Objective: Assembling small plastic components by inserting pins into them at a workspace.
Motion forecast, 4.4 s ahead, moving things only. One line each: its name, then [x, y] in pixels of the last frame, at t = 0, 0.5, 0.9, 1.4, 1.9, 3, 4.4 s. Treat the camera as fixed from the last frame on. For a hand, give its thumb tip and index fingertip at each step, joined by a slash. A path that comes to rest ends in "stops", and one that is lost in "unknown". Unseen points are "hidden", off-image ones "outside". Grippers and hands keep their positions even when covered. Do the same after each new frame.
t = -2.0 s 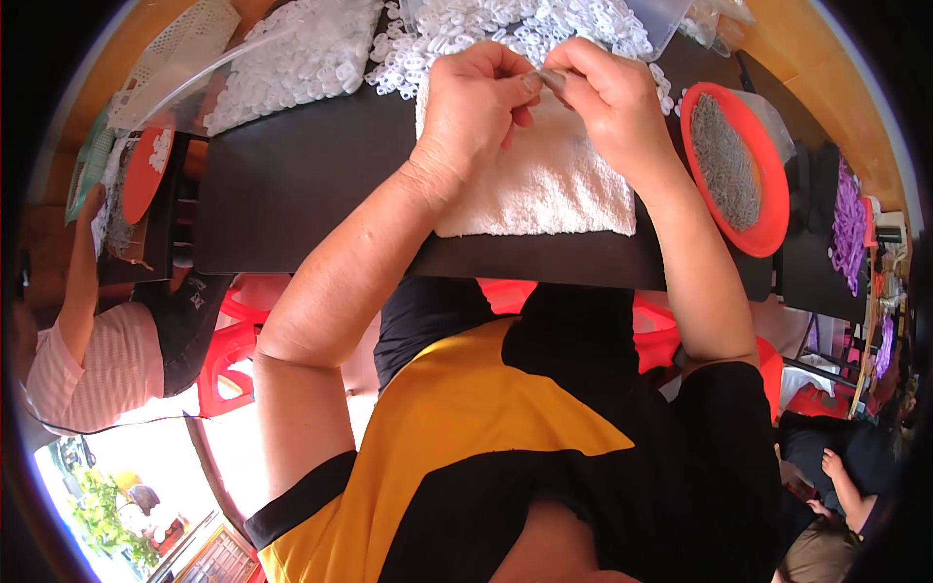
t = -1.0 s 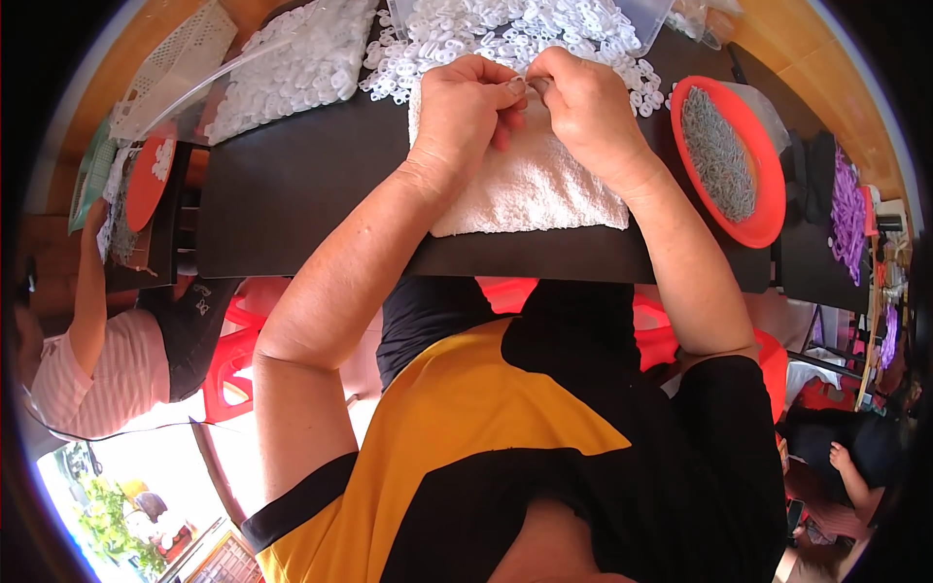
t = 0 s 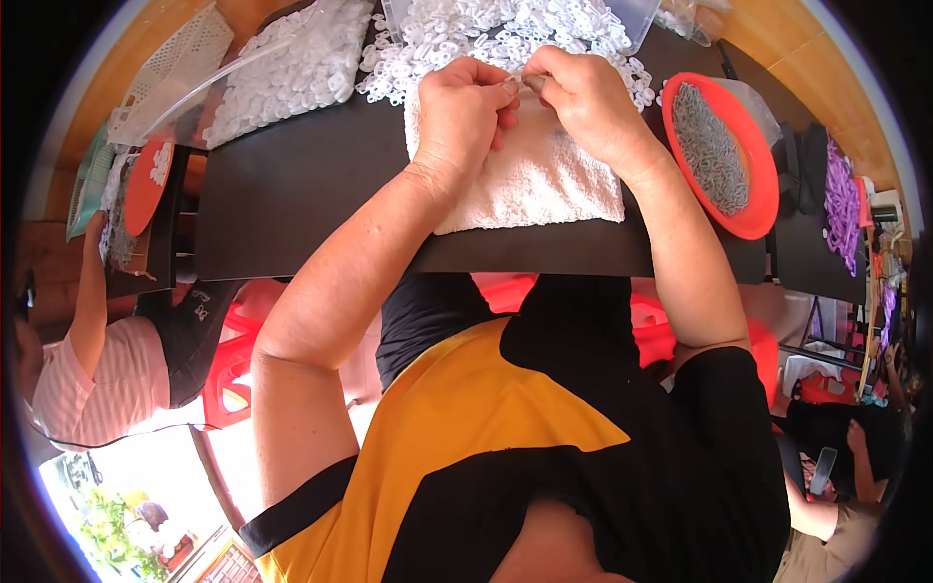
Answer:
right hand: [545, 84]/[533, 80] [532, 88]/[522, 85] [598, 58]/[586, 51] [603, 65]/[595, 55] [599, 80]/[586, 72] [558, 88]/[551, 83] [549, 73]/[541, 56]

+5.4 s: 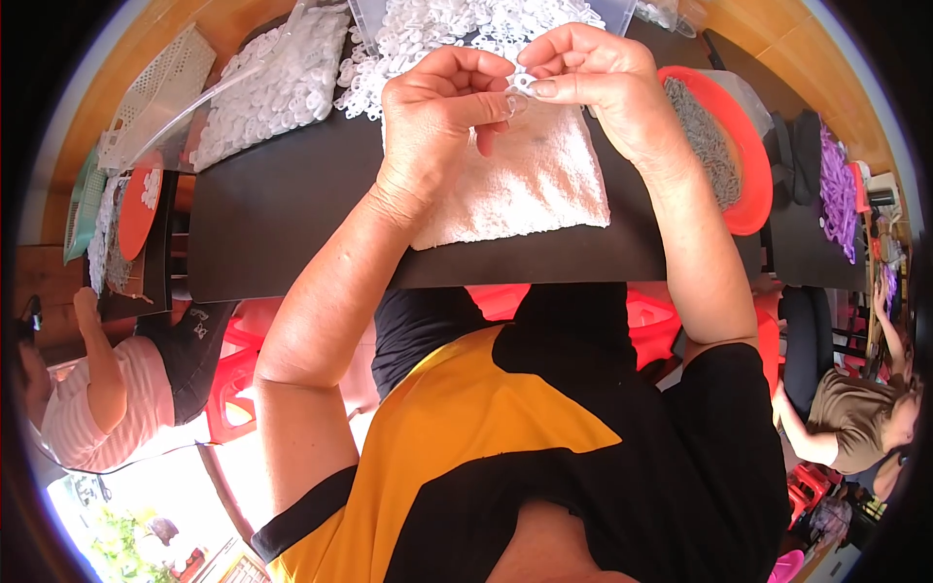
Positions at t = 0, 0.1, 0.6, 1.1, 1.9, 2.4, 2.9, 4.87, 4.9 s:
small white plastic component: [520, 80] [520, 85] [520, 88] [521, 93] [519, 114] [448, 48] hidden hidden hidden
left hand: [510, 97]/[504, 73] [511, 98]/[506, 74] [522, 108]/[513, 73] [536, 117]/[520, 79] [548, 136]/[520, 110] [418, 40]/[399, 20] [402, 37]/[396, 25] [482, 54]/[478, 44] [481, 53]/[477, 44]
right hand: [543, 86]/[525, 62] [540, 86]/[523, 64] [540, 81]/[526, 75] [532, 81]/[525, 98] [526, 97]/[527, 122] [552, 88]/[549, 86] [554, 116]/[546, 106] [535, 96]/[540, 94] [535, 95]/[540, 93]

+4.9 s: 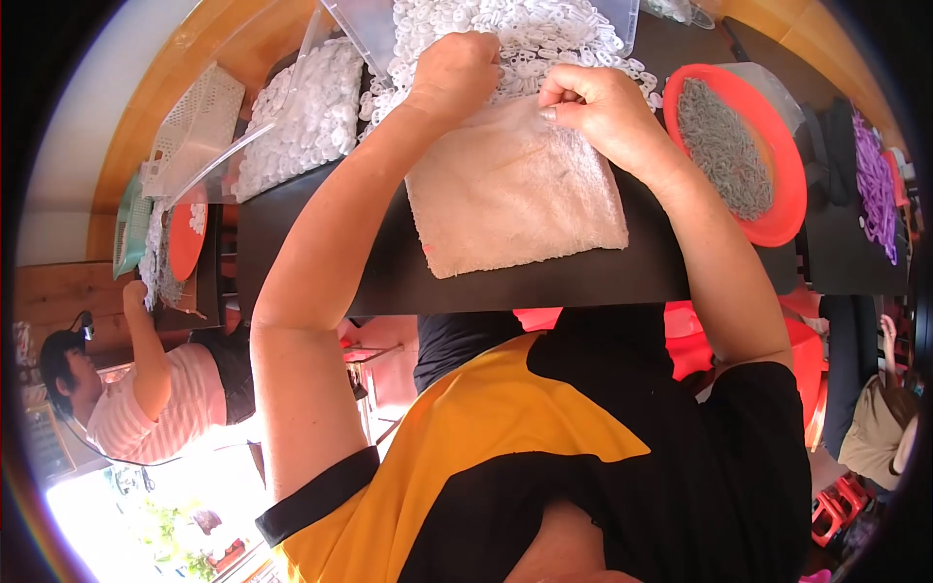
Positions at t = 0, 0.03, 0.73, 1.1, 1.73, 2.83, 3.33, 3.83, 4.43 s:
small metal wire pin: hidden hidden hidden hidden [537, 96] [524, 96] stops
left hand: [497, 71]/[493, 61] [497, 71]/[492, 62] [451, 119]/[453, 110] [476, 112]/[475, 107] [535, 99]/[531, 95] [506, 94]/[514, 95] stops
right hand: [550, 113]/[555, 111] [550, 113]/[555, 110] [547, 112]/[555, 107] [550, 108]/[554, 103] [541, 84]/[540, 79] [536, 94]/[541, 91] [543, 102]/[538, 98] [544, 94]/[536, 88] [548, 104]/[540, 98]

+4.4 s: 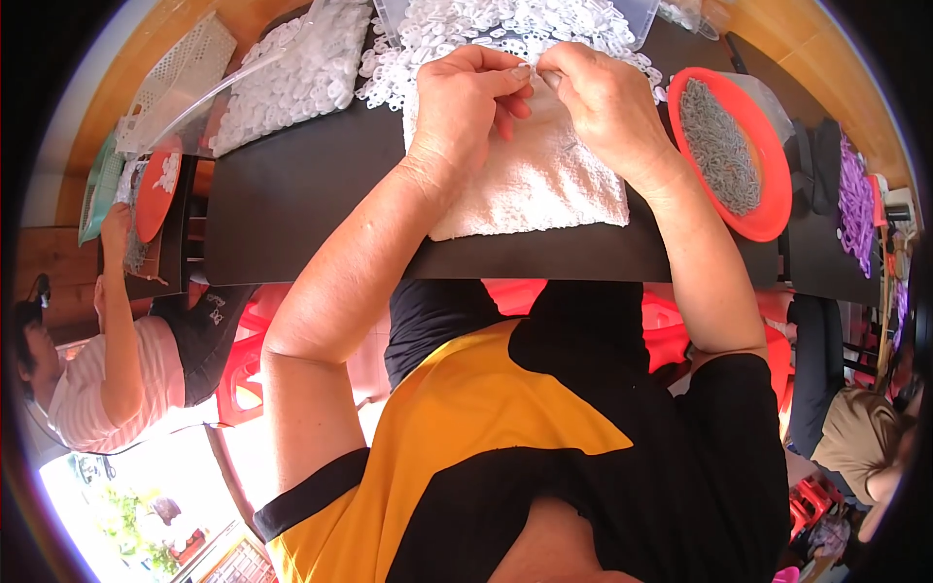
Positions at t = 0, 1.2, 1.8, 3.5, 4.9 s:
small metal wire pin: [532, 69] [531, 80] [495, 50] [534, 64] [516, 64]
small white plastic component: hidden hidden hidden [551, 53] [564, 86]
left hand: [522, 72]/[523, 72] [524, 80]/[523, 85] [489, 51]/[490, 56] [524, 64]/[523, 69] [506, 61]/[506, 68]
right hand: [561, 80]/[553, 74] [553, 81]/[543, 76] [540, 54]/[532, 47] [562, 48]/[548, 53] [583, 84]/[570, 83]

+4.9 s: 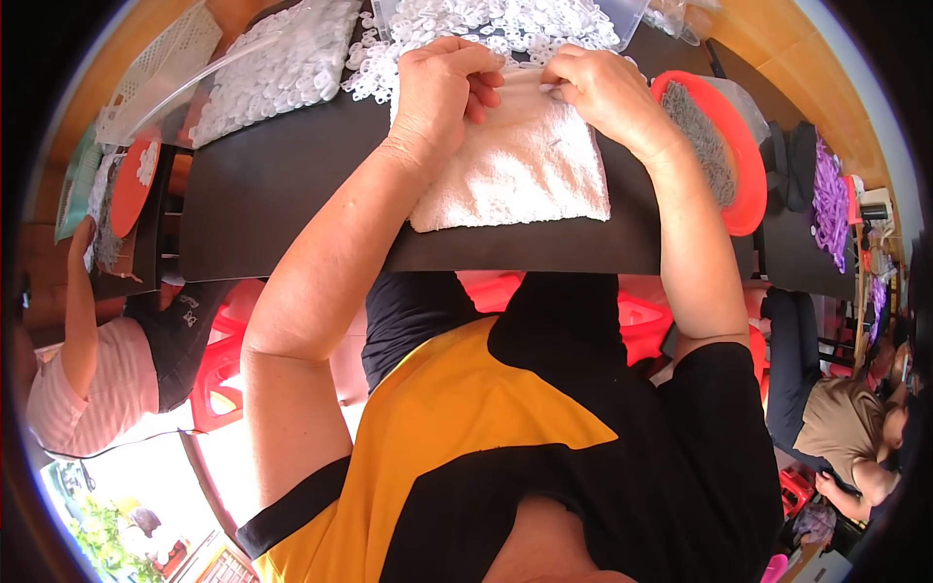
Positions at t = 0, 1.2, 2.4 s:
small metal wire pin: [506, 61] [526, 68] [528, 69]
small white plastic component: [550, 85] [541, 57] [542, 56]
left hand: [496, 58]/[495, 65] [514, 70]/[514, 74] [521, 71]/[518, 76]
right hand: [568, 84]/[556, 82] [549, 55]/[539, 61] [554, 56]/[539, 57]

